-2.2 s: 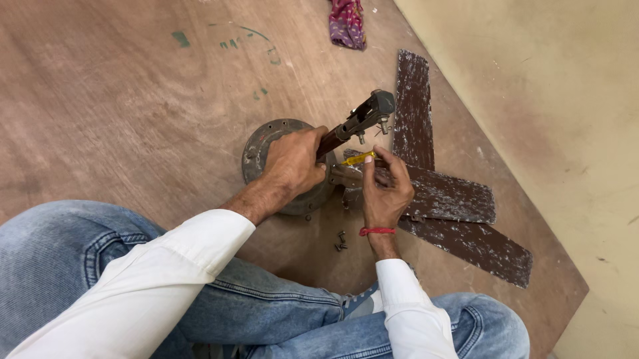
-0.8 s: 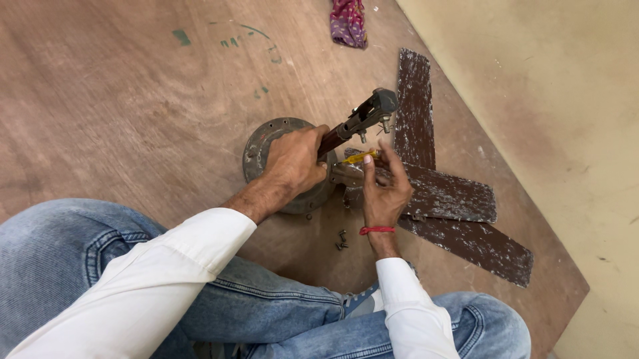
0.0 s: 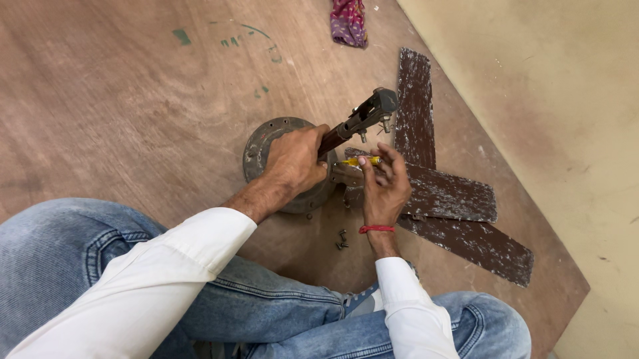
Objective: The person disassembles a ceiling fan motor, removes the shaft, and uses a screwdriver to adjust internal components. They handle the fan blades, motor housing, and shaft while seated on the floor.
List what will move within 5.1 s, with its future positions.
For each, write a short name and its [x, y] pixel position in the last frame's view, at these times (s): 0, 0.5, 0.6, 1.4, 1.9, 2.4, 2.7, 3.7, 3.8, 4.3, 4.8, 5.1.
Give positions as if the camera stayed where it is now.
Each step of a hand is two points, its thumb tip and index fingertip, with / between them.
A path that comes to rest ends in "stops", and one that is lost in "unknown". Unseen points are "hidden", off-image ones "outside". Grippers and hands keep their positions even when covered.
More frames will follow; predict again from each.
yellow-handled screwdriver: [359, 161] [357, 161] [357, 163] [365, 178] [353, 180] [354, 180] [352, 190] [352, 209] [356, 200] [366, 194] stops
speckled brown fan blade: [429, 192] [429, 192] [429, 192] [429, 192] [429, 192] [429, 192] [429, 192] [429, 192] [423, 193] [438, 189] [442, 189] [444, 186]
small metal screw: [334, 165] [334, 165] [335, 167] [335, 167] [336, 168] [337, 169] [332, 184] [319, 238] stops
right hand: [362, 159]/[380, 144] [361, 160]/[369, 148] [362, 160]/[372, 146] [359, 169]/[353, 161] [339, 172]/[344, 163] [340, 171]/[341, 164] [337, 190]/[333, 185] [329, 209]/[346, 204] [336, 209]/[355, 208] [357, 201]/[363, 199] [342, 189]/[353, 186] [344, 191]/[352, 185]

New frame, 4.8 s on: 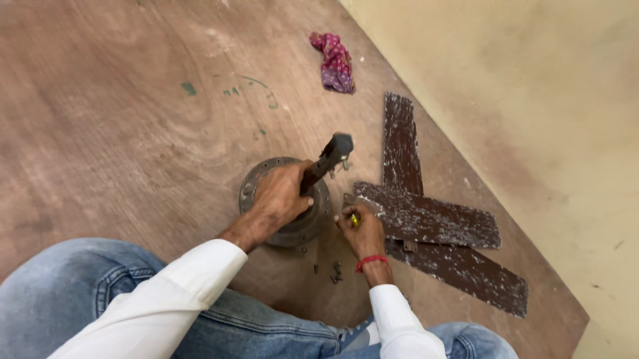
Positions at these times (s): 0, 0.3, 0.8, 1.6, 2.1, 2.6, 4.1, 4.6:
yellow-handled screwdriver: [354, 219] [355, 221] [344, 233] [357, 206] [366, 191] [368, 194] stops
ceiling fan motor with downrod: [285, 201] [292, 206] [298, 199] [285, 202] [294, 203] stops
metal shackle with rubber bushing: [336, 151] [336, 151] [352, 134] [329, 139] [352, 134] [364, 142] [363, 147] [363, 147]
left hand: [310, 201]/[314, 169] [311, 197]/[310, 165] [320, 177]/[333, 153] [322, 173]/[325, 146] [323, 167]/[330, 144] [324, 170]/[332, 153] stops
right hand: [336, 218]/[347, 215] [338, 220]/[345, 214] [327, 232]/[331, 222] [341, 193]/[336, 179] [342, 175]/[344, 164] [339, 178]/[345, 172] [342, 177]/[348, 175] [341, 179]/[350, 175]

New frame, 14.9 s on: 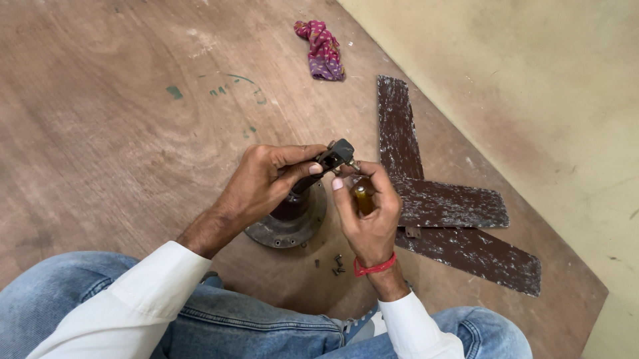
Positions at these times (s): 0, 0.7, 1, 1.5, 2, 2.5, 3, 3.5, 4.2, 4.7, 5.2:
yellow-handled screwdriver: [363, 199] [365, 199] [364, 199] [362, 199] [365, 200] [365, 200] [367, 200] [339, 219] [313, 230] stops
metal shackle with rubber bushing: [336, 155] [337, 153] [337, 153] [336, 154] [336, 154] [336, 153] [330, 148] [320, 138] [318, 142] stops
long metal bolt: hidden hidden [331, 168] [331, 169] [331, 169] [330, 168] [327, 164] [318, 157] [305, 154] [299, 150] [292, 146]
left hand: [318, 169]/[325, 149] [318, 169]/[325, 148] [318, 169]/[325, 148] [318, 168]/[326, 147] [317, 168]/[325, 146] [317, 168]/[325, 147] [313, 165]/[320, 141] [302, 154]/[309, 135] [302, 156]/[311, 140] stops
right hand: [338, 181]/[347, 171] [337, 180]/[349, 172] [337, 181]/[350, 171] [336, 180]/[347, 170] [336, 181]/[348, 172] [336, 178]/[346, 172] [339, 176]/[346, 171] [313, 194]/[327, 162] [289, 215]/[319, 160] stops

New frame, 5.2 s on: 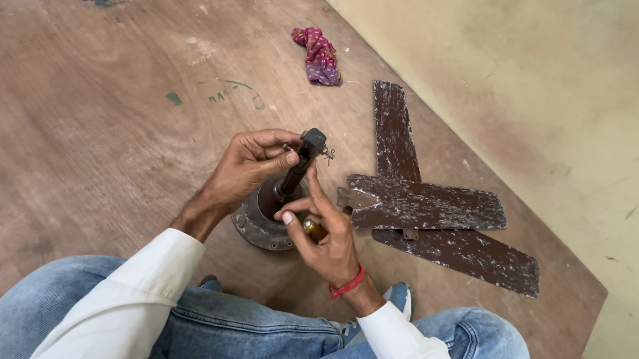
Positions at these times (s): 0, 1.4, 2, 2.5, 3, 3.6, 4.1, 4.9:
yellow-handled screwdriver: [313, 230] [306, 230] [308, 230] [317, 225] [368, 203] [399, 189] [388, 193] [368, 209]
ceiling fan motor with downrod: [275, 204] [274, 203] [274, 203] [277, 202] [277, 202] [277, 202] [277, 202] [301, 191]
metal shackle with rubber bushing: [310, 145] [308, 143] [310, 143] [319, 132] [316, 143] [332, 217] [303, 226] [282, 153]
long metal bolt: [289, 149] [279, 137] hidden hidden hidden hidden hidden hidden
left hand: [294, 158]/[304, 143] [262, 124]/[272, 132] [293, 153]/[309, 133] [298, 149]/[309, 121] [302, 158]/[326, 135] [318, 213]/[347, 217] [339, 213]/[320, 224] [310, 139]/[303, 115]
right hand: [287, 215]/[311, 164] [281, 218]/[316, 156] [284, 217]/[317, 157] [291, 212]/[325, 151] [343, 178]/[346, 163] [381, 168]/[380, 159] [371, 175]/[369, 167] [350, 197]/[347, 190]

